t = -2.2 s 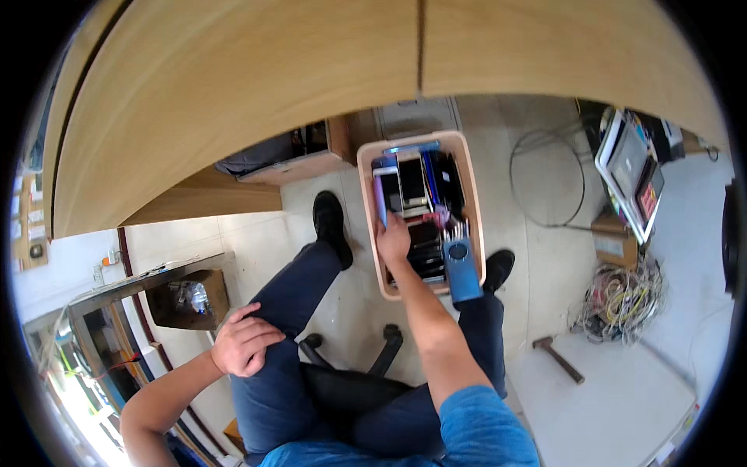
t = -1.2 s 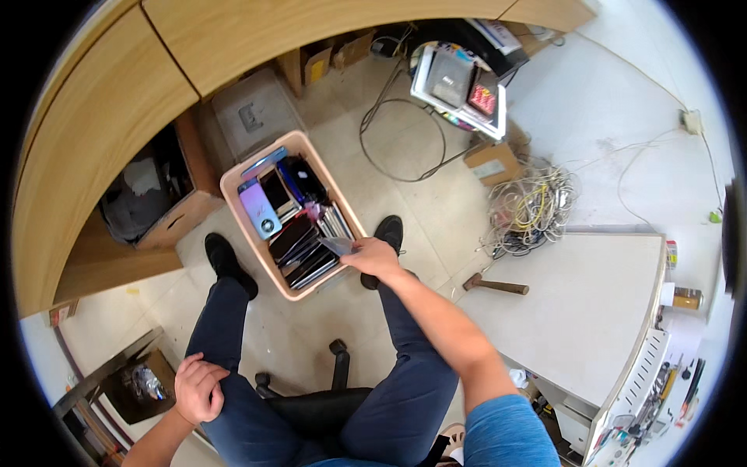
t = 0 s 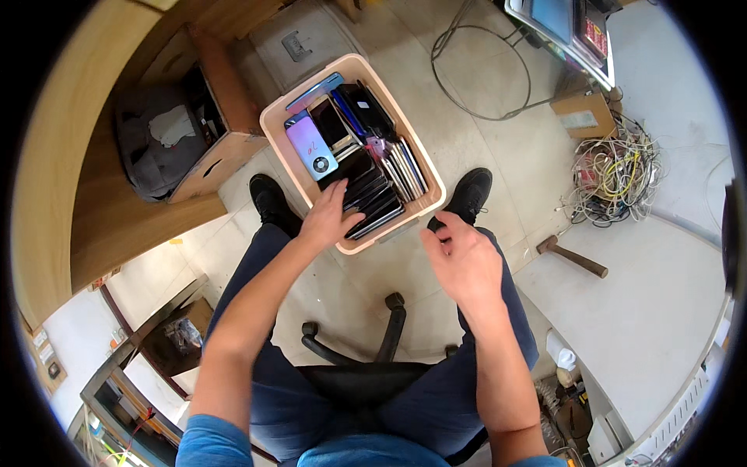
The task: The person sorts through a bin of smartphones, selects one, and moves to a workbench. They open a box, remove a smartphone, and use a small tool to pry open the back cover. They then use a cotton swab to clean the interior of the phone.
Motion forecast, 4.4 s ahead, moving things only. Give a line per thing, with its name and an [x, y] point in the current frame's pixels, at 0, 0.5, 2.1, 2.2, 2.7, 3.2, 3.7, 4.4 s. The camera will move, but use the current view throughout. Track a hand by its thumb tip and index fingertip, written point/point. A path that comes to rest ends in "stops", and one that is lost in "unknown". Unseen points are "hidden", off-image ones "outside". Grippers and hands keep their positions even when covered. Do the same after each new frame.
stack of dark phones: [353, 175] [364, 175] [345, 212] [326, 217] [340, 202] [331, 198] [319, 195] [335, 184]
left hand: [360, 220]/[343, 183] [369, 211]/[360, 170] [336, 205]/[331, 177] [306, 201]/[319, 180] [316, 190]/[344, 175] [304, 175]/[339, 165] [301, 167]/[337, 153] [306, 175]/[329, 154]
right hand: [435, 229]/[448, 216] [469, 195]/[478, 185] [360, 205]/[378, 176] [348, 211]/[366, 178] [414, 178]/[396, 159] [418, 164]/[393, 160] [429, 160]/[401, 168] [412, 172]/[400, 161]

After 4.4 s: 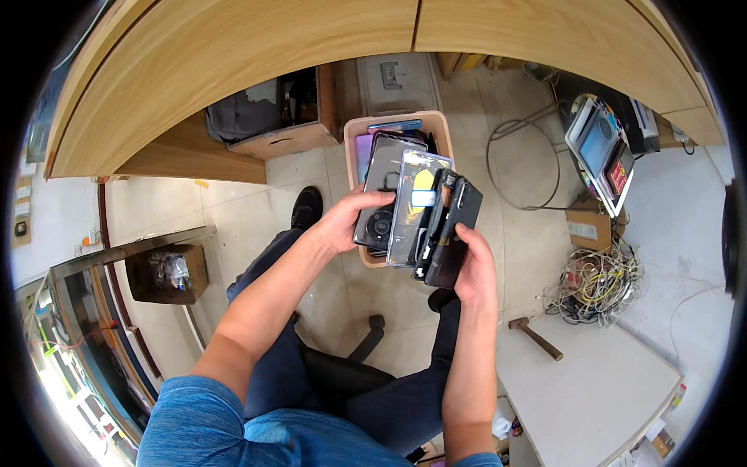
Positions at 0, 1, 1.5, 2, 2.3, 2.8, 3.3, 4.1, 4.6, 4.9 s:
left hand: [390, 195]/[405, 186] [399, 216]/[402, 186] [400, 216]/[402, 186] [369, 164]/[412, 187] [380, 168]/[417, 184] [373, 165]/[409, 177] [406, 207]/[412, 194] stops
right hand: [459, 225]/[451, 214] [473, 226]/[459, 213] [477, 226]/[462, 212] [468, 228]/[457, 216] [480, 225]/[468, 217] [455, 224]/[451, 216] [462, 222]/[457, 212] [486, 223]/[462, 210] [479, 222]/[462, 206] [477, 223]/[460, 206]

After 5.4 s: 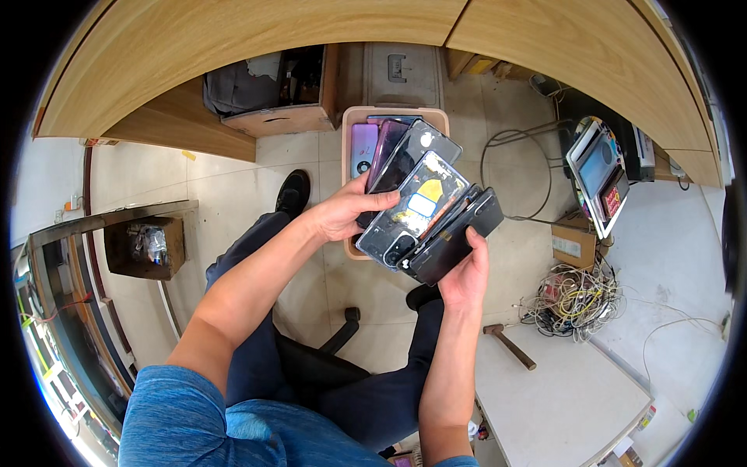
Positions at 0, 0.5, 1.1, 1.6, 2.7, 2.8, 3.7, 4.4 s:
stack of dark phones: [428, 208] [425, 208] [426, 213] [426, 212] [445, 234] [461, 245] [496, 257] [496, 258]
left hand: [398, 195]/[406, 172] [398, 190]/[405, 176] [410, 206]/[412, 182] [407, 204]/[410, 180] [431, 230]/[435, 203] [433, 198]/[444, 191] [368, 230]/[374, 216] [368, 243]/[375, 230]
right hand: [473, 229]/[458, 208] [466, 229]/[454, 214] [453, 223]/[447, 212] unknown

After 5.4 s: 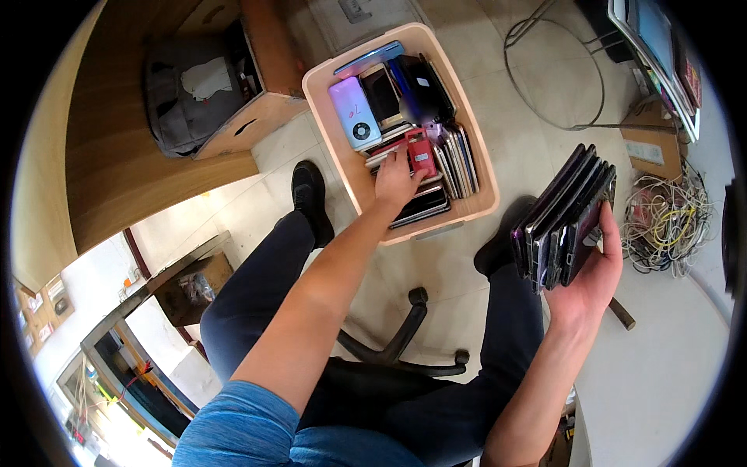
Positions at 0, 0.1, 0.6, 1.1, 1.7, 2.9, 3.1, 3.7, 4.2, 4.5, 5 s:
stack of dark phones: [564, 218] [566, 217] [566, 220] [564, 224] [576, 231] [584, 227] [582, 227] [581, 230] [579, 228] [575, 228] [567, 227]
small red phone: [420, 153] [421, 152] [420, 153] [367, 126] stops
gold-edged black-screen phone: [381, 96] [381, 96] [381, 96] [381, 96] [381, 96] [381, 96] [381, 96] [381, 96] [381, 96] [381, 96] [372, 80]
left hand: [422, 172]/[403, 143] [427, 170]/[402, 147] [413, 162]/[399, 151] [365, 134]/[351, 125] [407, 112]/[399, 98] [439, 175]/[425, 149] [424, 217]/[418, 181] [394, 201]/[400, 187] [403, 218]/[411, 205] [388, 172]/[387, 152] [374, 113]/[380, 84]
right hand: [602, 209]/[592, 192] [605, 211]/[594, 194] [606, 213]/[593, 199] [607, 214]/[596, 203] [617, 224]/[607, 218] [624, 222]/[614, 217] [624, 222]/[615, 214] [624, 224]/[618, 214] [621, 223]/[613, 213] [619, 223]/[609, 211] [613, 221]/[598, 205]

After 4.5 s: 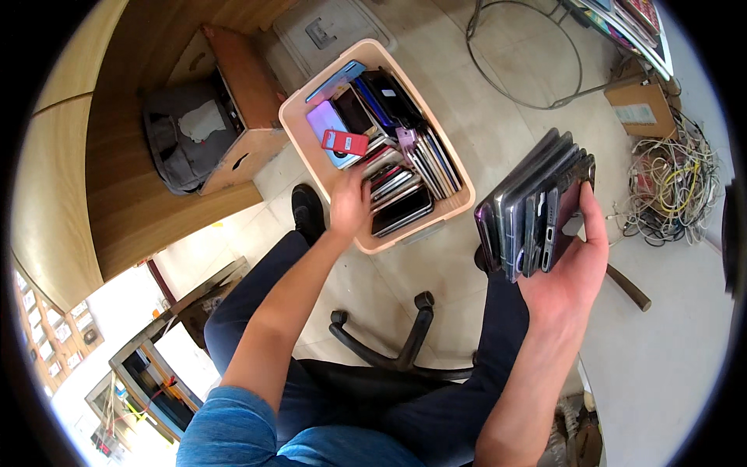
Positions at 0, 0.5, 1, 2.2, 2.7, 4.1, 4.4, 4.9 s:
stack of dark phones: [535, 205] [525, 206] [529, 205] [518, 202] [521, 200] [524, 202] [522, 203] [511, 202]
gold-edged black-screen phone: [354, 111] [340, 101] [335, 100] [339, 119] hidden hidden hidden hidden
silver-backed phone: hidden hidden hidden hidden [346, 116] [342, 138] [335, 128] [341, 122]
left hand: [368, 185]/[364, 166] [349, 131]/[348, 103] [330, 132]/[333, 104] [374, 119]/[375, 127] [342, 135]/[340, 137] [341, 144]/[370, 151] [328, 140]/[327, 140] [361, 127]/[350, 110]
right hand: [586, 189]/[572, 178] [579, 189]/[560, 175] [583, 190]/[564, 176] [568, 185]/[553, 174] [571, 183]/[556, 172] [574, 183]/[560, 175] [572, 187]/[558, 177] [559, 184]/[543, 176]

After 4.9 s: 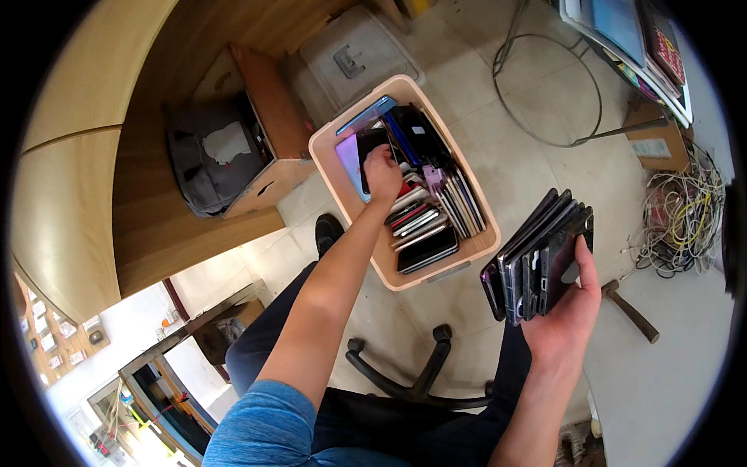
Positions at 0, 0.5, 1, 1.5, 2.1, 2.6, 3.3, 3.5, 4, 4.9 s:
stack of dark phones: [538, 256] [535, 255] [528, 254] [548, 249] [440, 286] [445, 210] hidden hidden hidden hidden
left hand: [390, 162]/[380, 144] [409, 146]/[413, 123] [413, 161]/[401, 145] [362, 193]/[365, 175] [360, 374]/[366, 303] [275, 386]/[255, 367] [324, 425]/[305, 411] [336, 434]/[333, 414] [391, 459]/[412, 454] outside
right hand: [582, 240]/[569, 232] [578, 238]/[565, 232] [571, 235]/[556, 226] [586, 230]/[566, 217] [495, 271]/[449, 233] [434, 199]/[442, 195] [431, 210]/[436, 194] [343, 245]/[346, 238] [345, 417]/[333, 409] outside

